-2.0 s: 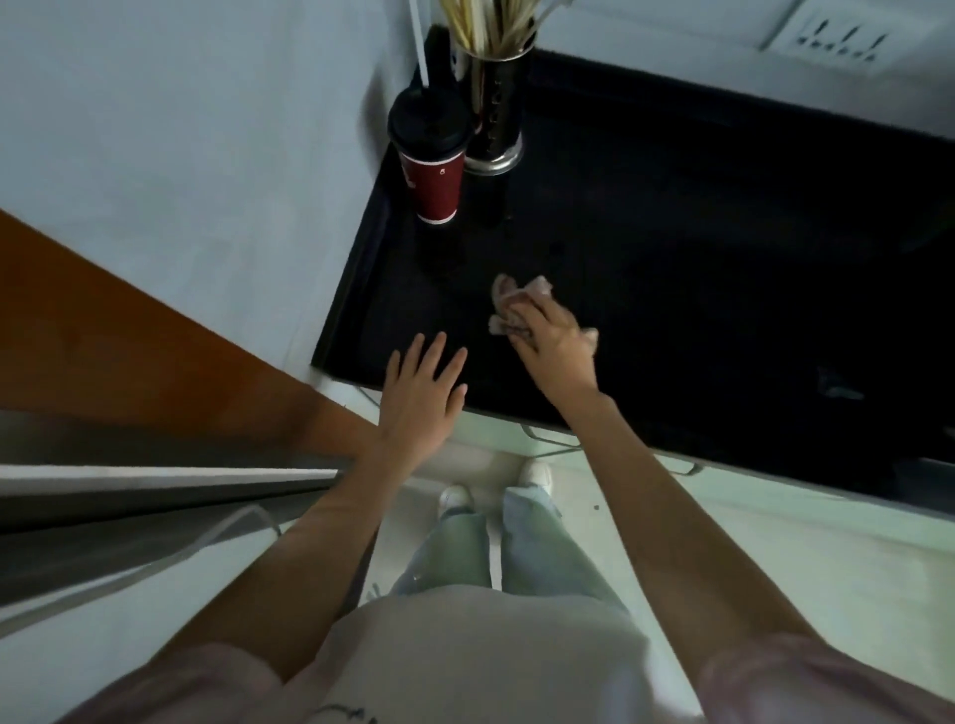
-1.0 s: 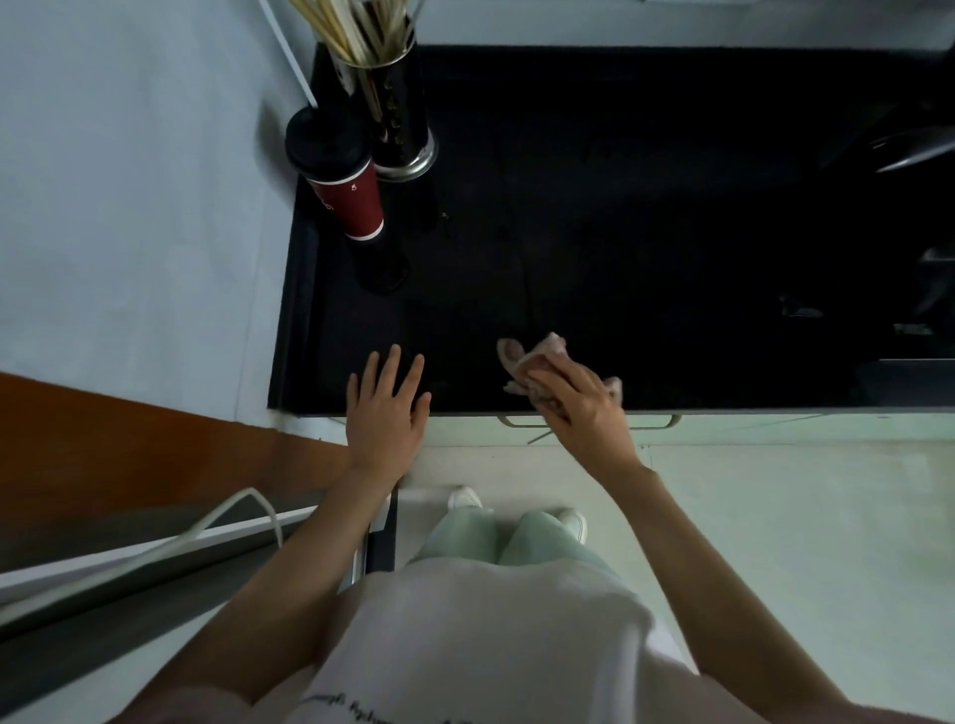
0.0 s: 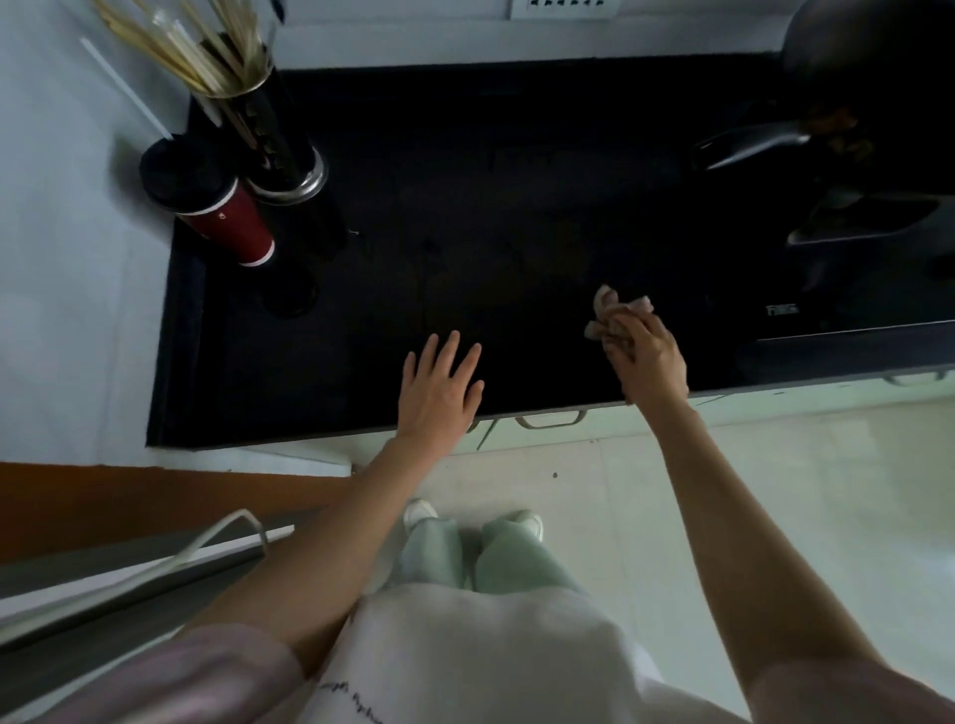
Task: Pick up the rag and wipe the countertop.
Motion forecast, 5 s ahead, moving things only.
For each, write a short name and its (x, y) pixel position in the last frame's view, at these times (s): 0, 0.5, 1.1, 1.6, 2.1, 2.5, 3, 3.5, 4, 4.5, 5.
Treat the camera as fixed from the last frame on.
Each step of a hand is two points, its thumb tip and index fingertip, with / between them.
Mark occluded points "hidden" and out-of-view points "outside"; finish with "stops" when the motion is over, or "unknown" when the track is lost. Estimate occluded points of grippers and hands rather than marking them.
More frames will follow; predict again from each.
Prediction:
crumpled pinkish-beige rag: (618, 318) (603, 371) (556, 295) (568, 230) (574, 282) (503, 217) (536, 174) (501, 191) (401, 188) (524, 113) (535, 193)
left hand: (479, 382)/(470, 350) (497, 380)/(489, 345) (500, 378)/(488, 349) (496, 380)/(488, 350) (497, 377)/(488, 350) (469, 322)/(454, 291) (457, 283)/(442, 253) stops
right hand: (610, 347)/(611, 318) (604, 399)/(599, 372) (548, 324)/(539, 295) (560, 250)/(558, 222) (579, 310)/(572, 282) (501, 242)/(488, 214) (532, 198)/(524, 172) (508, 218)/(495, 190) (420, 212)/(395, 191) (520, 138)/(515, 116) (542, 218)/(530, 192)

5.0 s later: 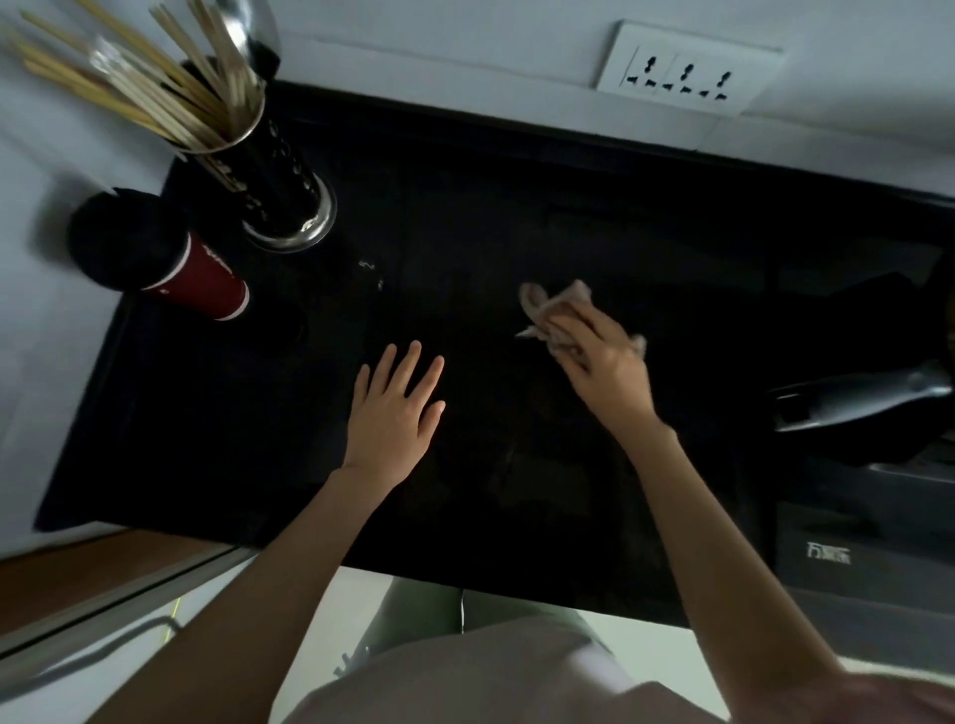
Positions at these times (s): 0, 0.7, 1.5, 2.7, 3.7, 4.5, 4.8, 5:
crumpled pinkish-beige rag: (564, 318) (564, 330) (567, 429) (726, 563) outside outside outside outside
left hand: (437, 405)/(433, 363) (438, 407)/(433, 362) (439, 413)/(437, 365) (527, 511)/(555, 465) outside outside outside outside
right hand: (563, 350)/(558, 315) (560, 368)/(552, 332) (549, 464)/(556, 429) (683, 567)/(712, 539) outside outside outside outside

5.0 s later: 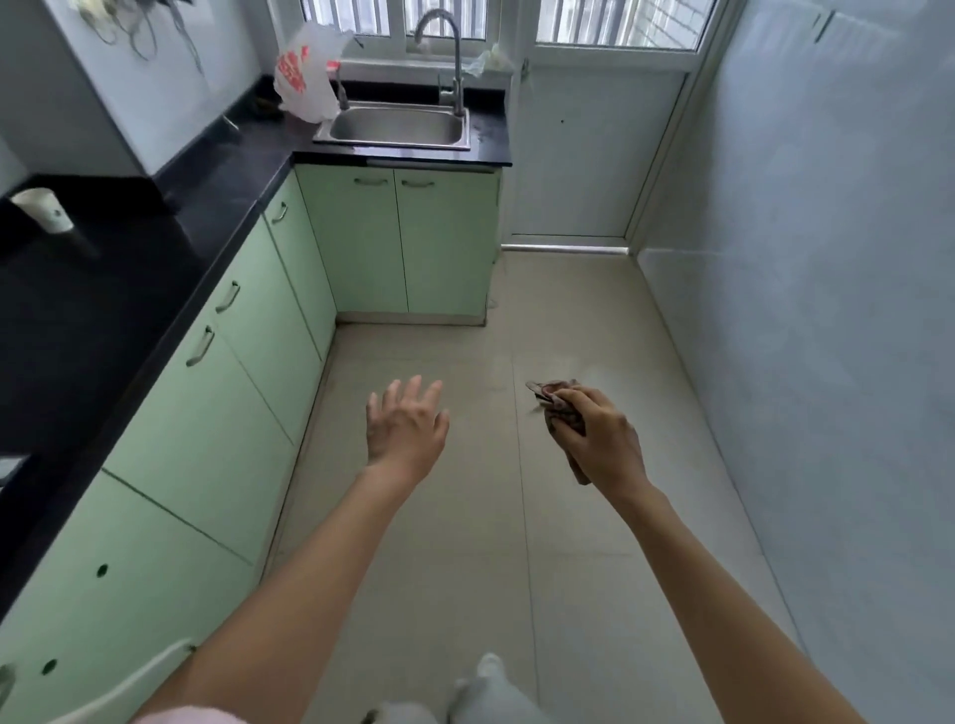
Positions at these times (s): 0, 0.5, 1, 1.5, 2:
crumpled pinkish-beige rag: (563, 415) (559, 273) (545, 197) (526, 126) (499, 120)
left hand: (443, 410)/(434, 379) (471, 275)/(464, 257) (478, 199)/(471, 187) (471, 139)/(463, 130) (454, 131)/(450, 125)
right hand: (552, 420)/(555, 397) (551, 277)/(552, 263) (540, 201)/(542, 190) (523, 127)/(522, 120) (496, 122)/(498, 118)

